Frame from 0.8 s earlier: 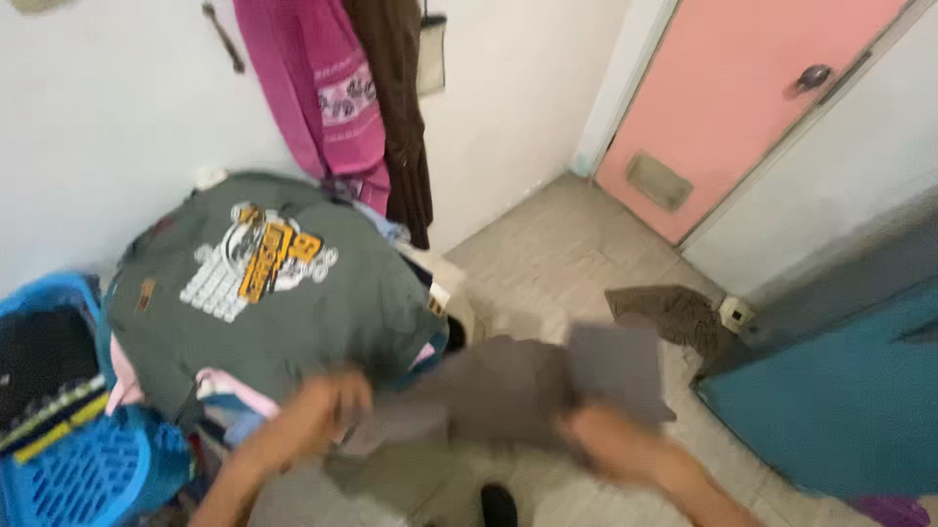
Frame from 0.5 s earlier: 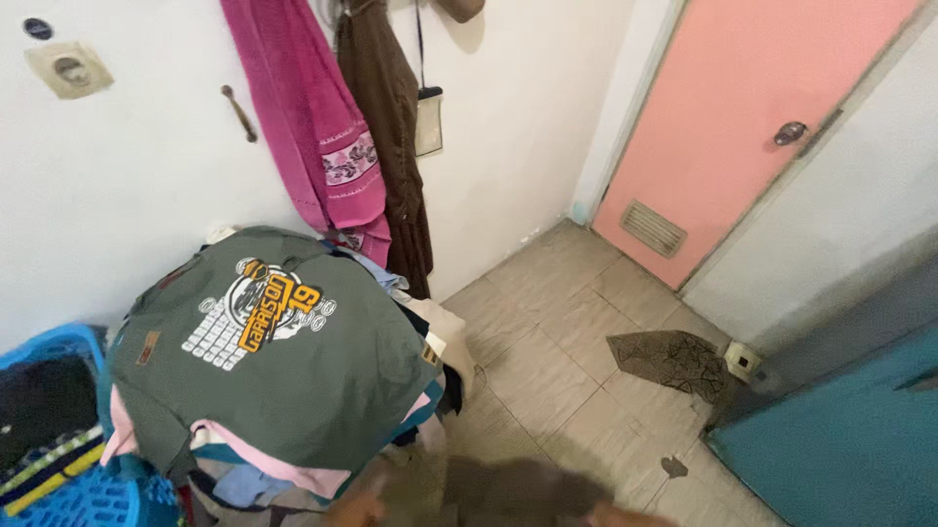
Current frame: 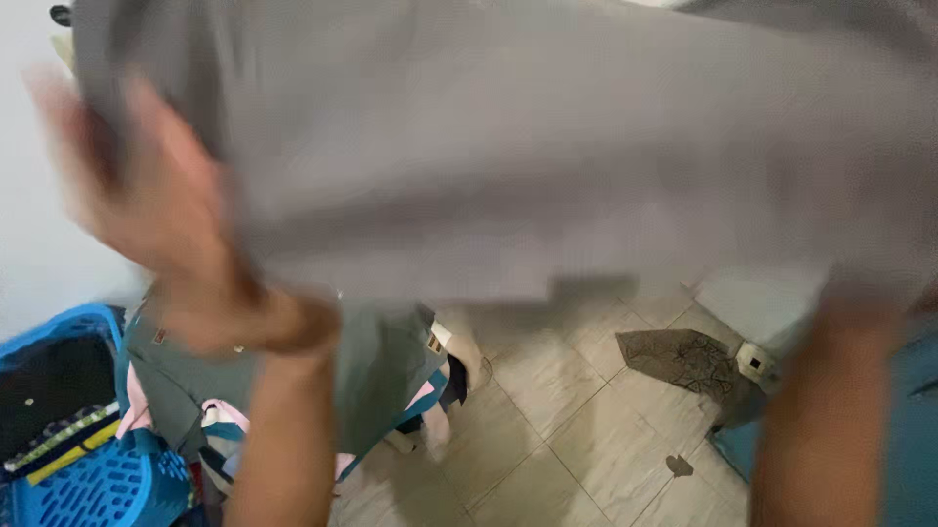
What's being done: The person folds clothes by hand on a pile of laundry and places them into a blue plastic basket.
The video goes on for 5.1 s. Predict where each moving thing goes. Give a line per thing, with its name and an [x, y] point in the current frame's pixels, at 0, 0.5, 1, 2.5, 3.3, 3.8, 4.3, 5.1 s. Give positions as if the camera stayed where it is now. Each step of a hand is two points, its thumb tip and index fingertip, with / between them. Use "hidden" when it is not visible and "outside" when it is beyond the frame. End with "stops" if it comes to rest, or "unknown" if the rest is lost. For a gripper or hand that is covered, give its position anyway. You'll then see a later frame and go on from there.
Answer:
gray-brown t-shirt with yellow print: [498, 146] [479, 460] [582, 323] [358, 260] [269, 307] [231, 252] [209, 202] [267, 300]
left hand: [380, 240]/[404, 221] [390, 432]/[395, 430] [618, 201]/[662, 189] [248, 379]/[255, 365] [232, 426]/[233, 433] [144, 392]/[103, 371] [50, 308]/[38, 279] [165, 481]/[172, 429]
right hand: [764, 193]/[779, 149] [570, 457]/[575, 450] [597, 394]/[581, 401] [180, 293]/[186, 264] [357, 297]/[385, 281] [369, 189]/[377, 194] [310, 94]/[313, 100] [411, 272]/[419, 277]

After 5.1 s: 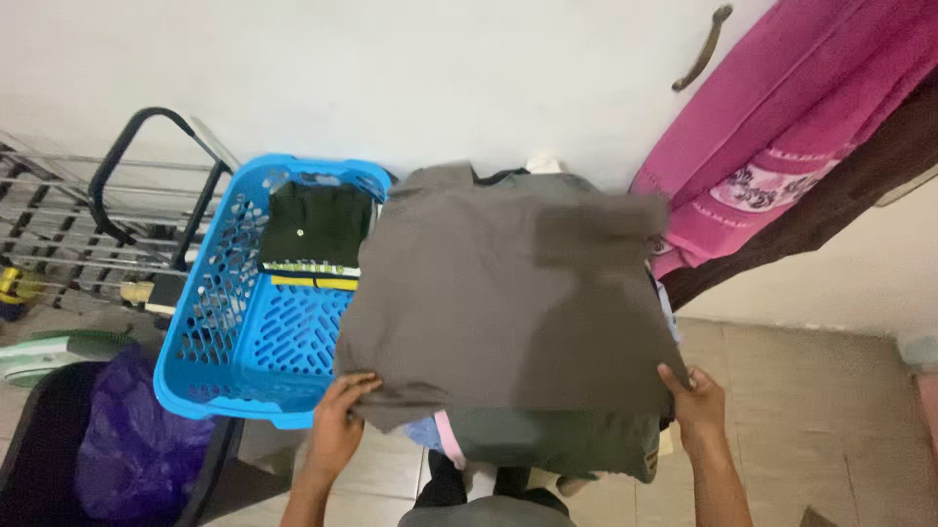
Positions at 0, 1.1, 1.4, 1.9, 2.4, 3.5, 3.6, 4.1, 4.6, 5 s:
gray-brown t-shirt with yellow print: [506, 300] [502, 274] [505, 262] [505, 269] [495, 290] [505, 292] [502, 290] [493, 287] [470, 293] [478, 297]
left hand: [350, 417]/[376, 378] [358, 329]/[352, 319] [335, 265]/[323, 252] [349, 307]/[356, 301] [336, 330]/[345, 317] [342, 351]/[352, 329] [339, 353]/[350, 328] [339, 348]/[342, 335] [318, 338]/[361, 348] [358, 357]/[340, 336]
right hand: [663, 366]/[665, 373] [663, 324]/[666, 341] [684, 277]/[686, 293] [650, 303]/[661, 311] [641, 331]/[657, 339] [635, 344]/[645, 356] [637, 344]/[647, 356] [495, 303]/[509, 291] [416, 368]/[403, 360] [433, 356]/[458, 330]

